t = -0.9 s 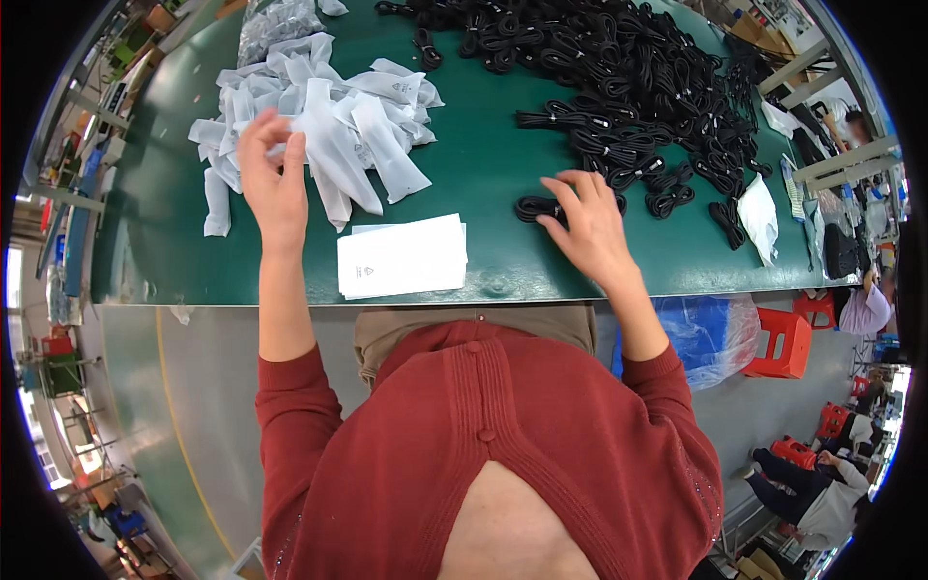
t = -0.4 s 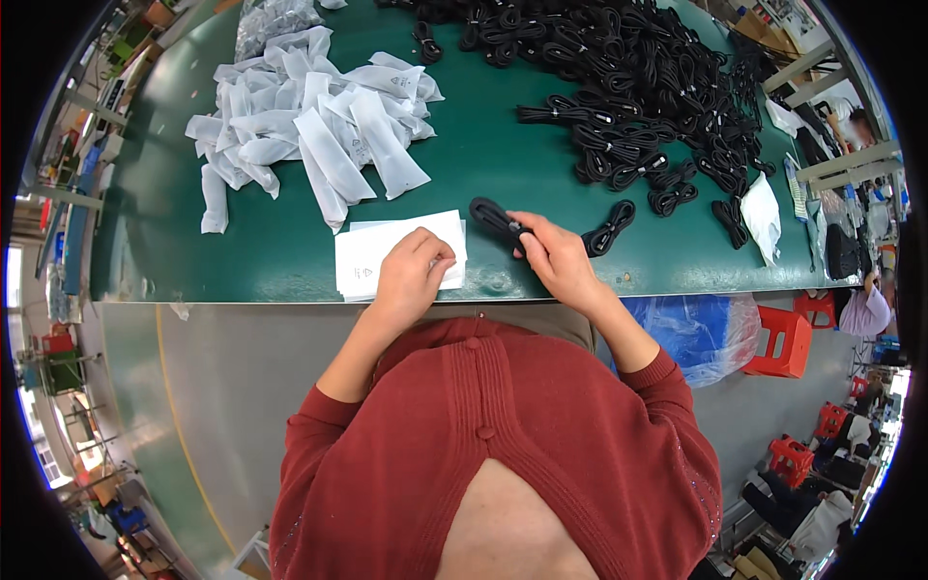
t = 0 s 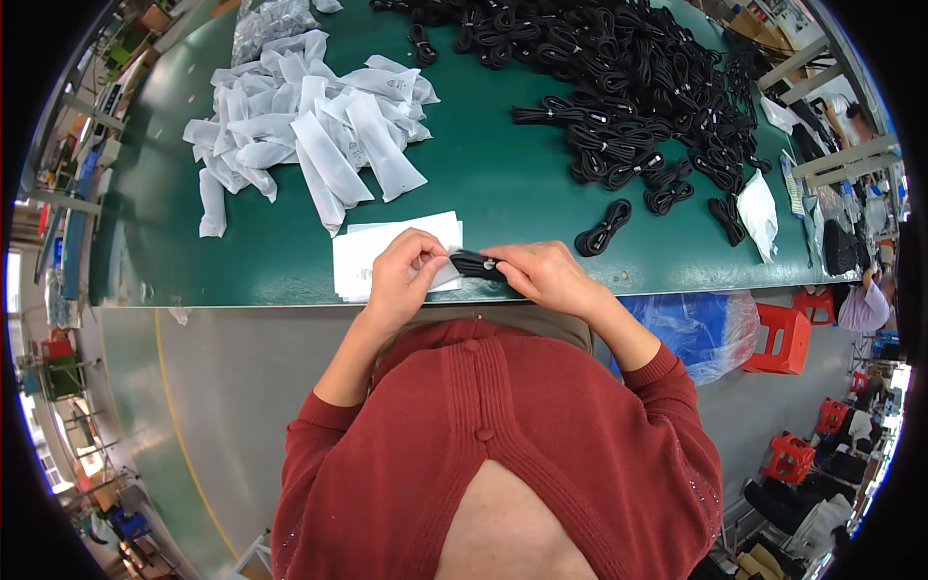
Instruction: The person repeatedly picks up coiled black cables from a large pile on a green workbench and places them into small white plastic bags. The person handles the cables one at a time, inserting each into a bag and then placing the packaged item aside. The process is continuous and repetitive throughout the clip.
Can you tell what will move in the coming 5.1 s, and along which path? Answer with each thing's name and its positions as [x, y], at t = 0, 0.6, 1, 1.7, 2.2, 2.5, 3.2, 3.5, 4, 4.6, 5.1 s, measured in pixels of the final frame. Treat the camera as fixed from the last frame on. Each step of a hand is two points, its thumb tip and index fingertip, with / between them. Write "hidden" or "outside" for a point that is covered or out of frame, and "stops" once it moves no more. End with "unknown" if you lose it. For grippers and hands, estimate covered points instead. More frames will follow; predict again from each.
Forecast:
coiled black cable: [603, 228] [603, 228] [608, 230] [491, 251] [481, 272] [481, 266] hidden hidden hidden hidden hidden
coiled black cable: hidden hidden hidden hidden hidden hidden [616, 152] [558, 184] [481, 265] [477, 261] hidden
small white plastic bag: [396, 258] [393, 210] [333, 160] [333, 160] [333, 160] [333, 160] hidden hidden hidden hidden hidden
small white plastic bag: hidden [408, 255] [408, 255] [394, 256] [394, 257] [399, 258] [354, 137] [354, 137] [354, 137] [354, 137] hidden
small white plastic bag: hidden hidden hidden hidden hidden hidden [395, 254] [394, 257] [395, 257] [398, 257] [339, 136]
left hand: [442, 262]/[439, 257] [377, 189]/[377, 192] [410, 229]/[408, 212] [447, 258]/[445, 255] [442, 261]/[438, 257] [448, 251]/[443, 245] [442, 264]/[439, 244] [446, 264]/[441, 260] [438, 258]/[434, 255] [445, 248]/[440, 244] [346, 171]/[333, 148]
right hand: [501, 267]/[490, 251] [502, 241]/[503, 200] [576, 249]/[600, 237] [516, 265]/[505, 240] [503, 277]/[488, 256] [474, 270]/[469, 249] [606, 146]/[608, 132] [562, 185]/[560, 151] [497, 275]/[472, 252] [470, 266]/[461, 243] [573, 175]/[557, 152]

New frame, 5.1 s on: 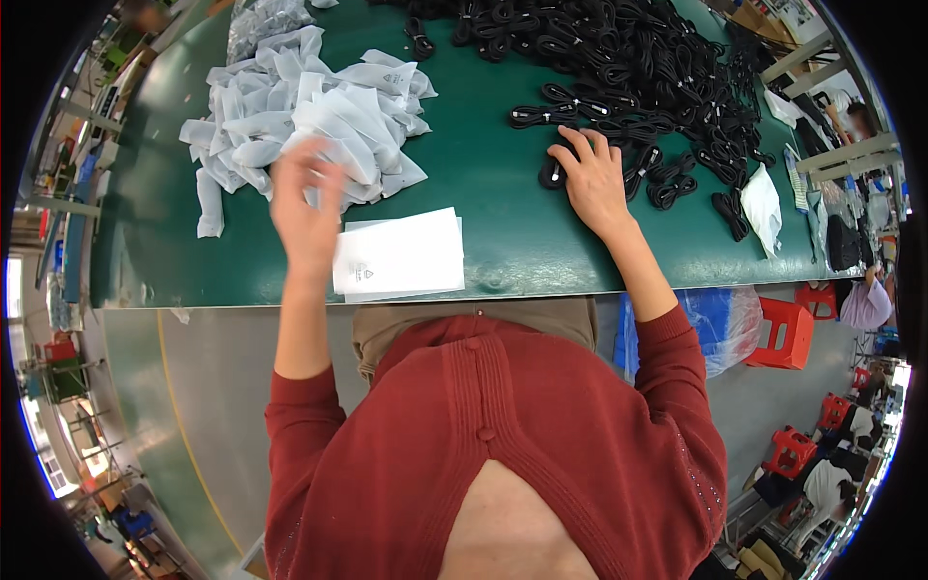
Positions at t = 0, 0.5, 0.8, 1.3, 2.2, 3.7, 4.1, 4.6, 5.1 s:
coiled black cable: [560, 161] [495, 227] [491, 263] [480, 247] hidden hidden hidden hidden hidden
coiled black cable: [544, 115] [544, 115] [544, 115] [544, 115] [502, 213] hidden hidden hidden hidden
coiled black cable: [601, 161] [601, 161] [601, 161] [601, 161] [601, 161] [601, 161] [602, 161] [585, 169] [580, 157]
small white plastic bag: [399, 252] [393, 254] [393, 256] [396, 257] [333, 140] [333, 140] [333, 140] hidden hidden
small white plastic bag: hidden hidden hidden hidden [394, 258] [441, 198] [457, 223] [386, 119] [393, 101]
left hand: [341, 170]/[327, 146] [440, 262]/[435, 258] [435, 259]/[432, 256] [449, 246]/[444, 241] [444, 263]/[440, 257] [350, 118]/[358, 112] [451, 253]/[476, 225] [383, 157]/[364, 105] [411, 175]/[416, 137]
right hand: [574, 169]/[557, 145] [508, 237]/[496, 212] [501, 269]/[487, 247] [466, 247]/[466, 230] [503, 230]/[498, 188] [519, 187]/[527, 165] [563, 184]/[586, 174] [579, 191]/[593, 162] [414, 107]/[417, 73]

